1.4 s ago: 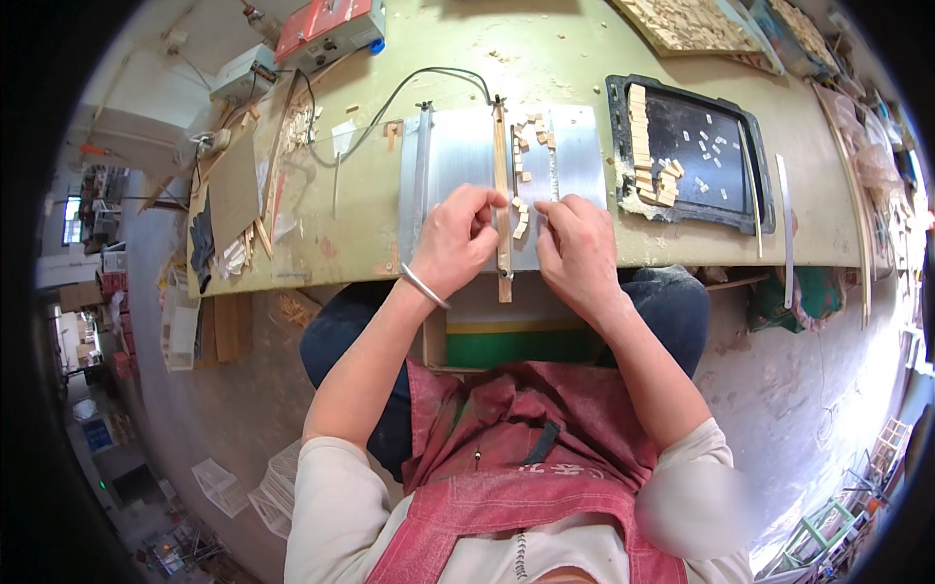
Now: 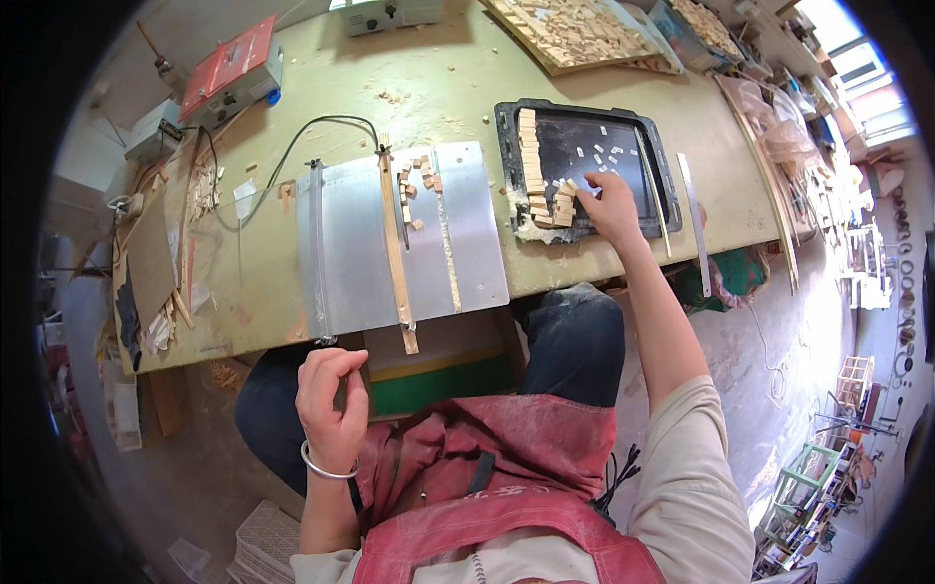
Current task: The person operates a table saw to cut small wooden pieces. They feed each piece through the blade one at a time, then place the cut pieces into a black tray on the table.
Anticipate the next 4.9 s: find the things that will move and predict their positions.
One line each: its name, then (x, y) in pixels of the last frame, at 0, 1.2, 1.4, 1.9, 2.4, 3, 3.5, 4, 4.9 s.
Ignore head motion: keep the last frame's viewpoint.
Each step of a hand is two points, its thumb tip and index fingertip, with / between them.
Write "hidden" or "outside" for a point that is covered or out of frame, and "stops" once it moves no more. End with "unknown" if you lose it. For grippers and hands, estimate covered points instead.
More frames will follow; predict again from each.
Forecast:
stack of small wooden pieces: (565, 193) (565, 188) (566, 187) (564, 186) (559, 186) (568, 181) (571, 181) (565, 178) (422, 282)
right hand: (578, 189)/(583, 178) (580, 179)/(577, 176) (577, 186)/(573, 175) (568, 188)/(568, 174) (556, 188)/(550, 186) (576, 189)/(578, 177) (572, 194)/(577, 170) (562, 202)/(571, 174) (432, 330)/(438, 245)

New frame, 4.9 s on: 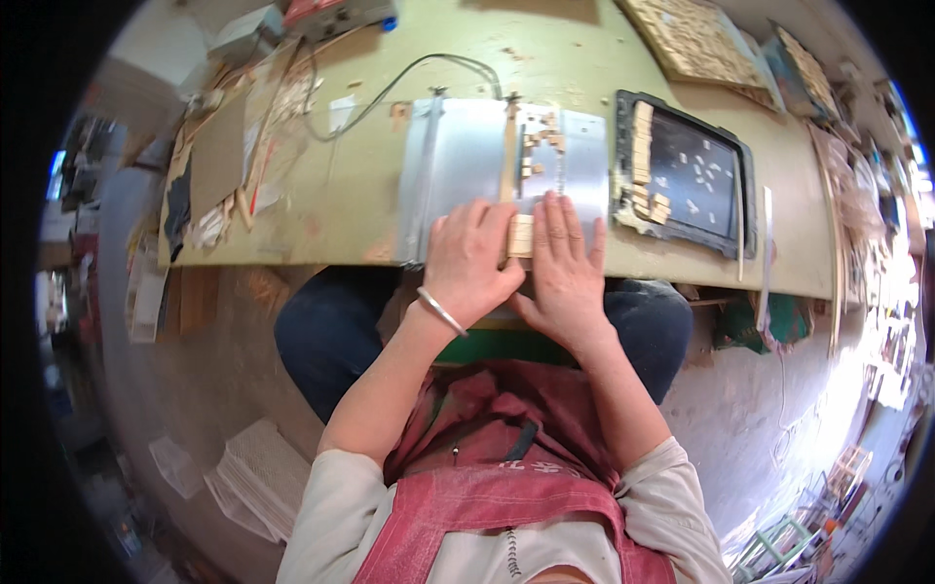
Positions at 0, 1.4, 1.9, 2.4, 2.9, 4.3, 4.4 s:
stack of small wooden pieces: (522, 235) (513, 228) (514, 212) (516, 198) (516, 182) (512, 220) (513, 220)
left hand: (503, 258)/(503, 216) (501, 245)/(497, 205) (498, 232)/(500, 193) (500, 214)/(500, 180) (501, 199)/(499, 166) (502, 241)/(500, 205) (502, 241)/(500, 205)
right hand: (509, 287)/(540, 205) (525, 250)/(524, 217) (526, 236)/(525, 198) (527, 218)/(526, 180) (527, 203)/(527, 167) (521, 245)/(521, 207) (521, 245)/(522, 207)

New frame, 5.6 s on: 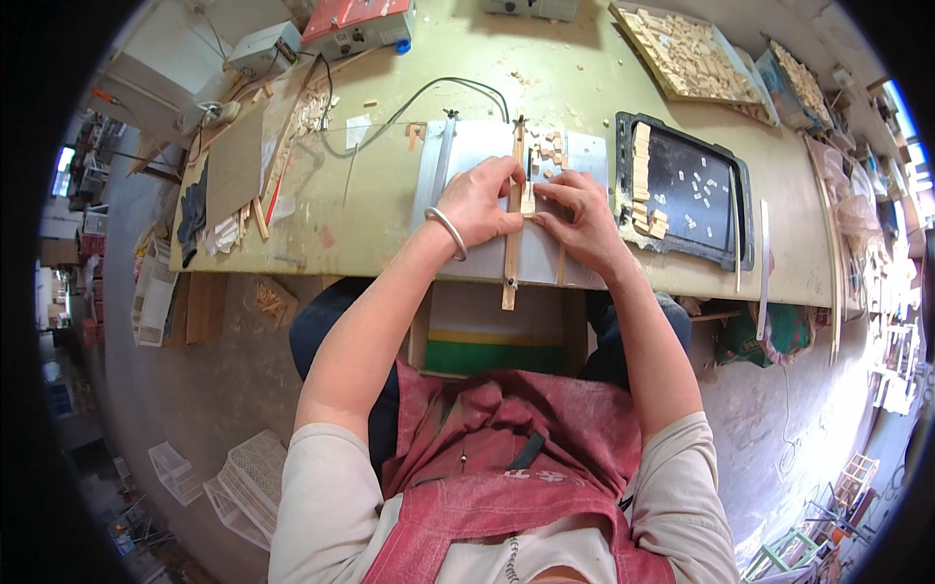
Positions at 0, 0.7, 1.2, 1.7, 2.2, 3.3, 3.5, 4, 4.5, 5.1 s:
stack of small wooden pieces: (527, 200) (528, 194) (526, 233) (524, 235) (523, 267) (520, 237) (522, 234) (525, 214) (525, 202) (522, 253)
left hand: (518, 220)/(515, 186) (517, 211)/(514, 177) (512, 253)/(511, 219) (512, 255)/(512, 223) (509, 270)/(513, 245) (513, 242)/(511, 220) (515, 239)/(512, 217) (515, 223)/(512, 202) (518, 210)/(513, 188) (512, 257)/(513, 232)
right hand: (536, 220)/(535, 191) (537, 213)/(537, 185) (544, 248)/(546, 222) (538, 248)/(538, 228) (548, 250)/(550, 234) (530, 248)/(529, 232) (532, 245)/(532, 233) (564, 237)/(566, 231) (566, 238)/(568, 233) (546, 253)/(534, 236)

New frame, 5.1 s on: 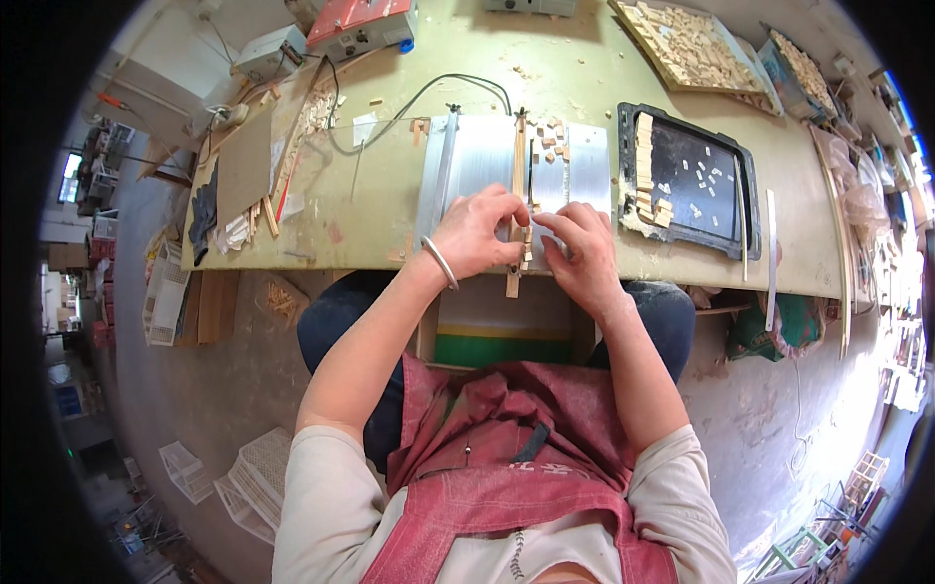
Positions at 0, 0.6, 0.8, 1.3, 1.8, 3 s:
thin wooden stick: (742, 220) (742, 220) (742, 220) (742, 220) (745, 211) (606, 202)
left hand: (516, 247)/(517, 222) (484, 253)/(487, 240) (486, 268)/(488, 255) (479, 285)/(482, 272) (453, 327)/(455, 318) (462, 331)/(463, 322)
right hand: (550, 242)/(538, 225) (541, 245)/(536, 238) (557, 233)/(556, 227) (550, 218)/(556, 202) (750, 250)/(760, 242) (679, 231)/(673, 222)

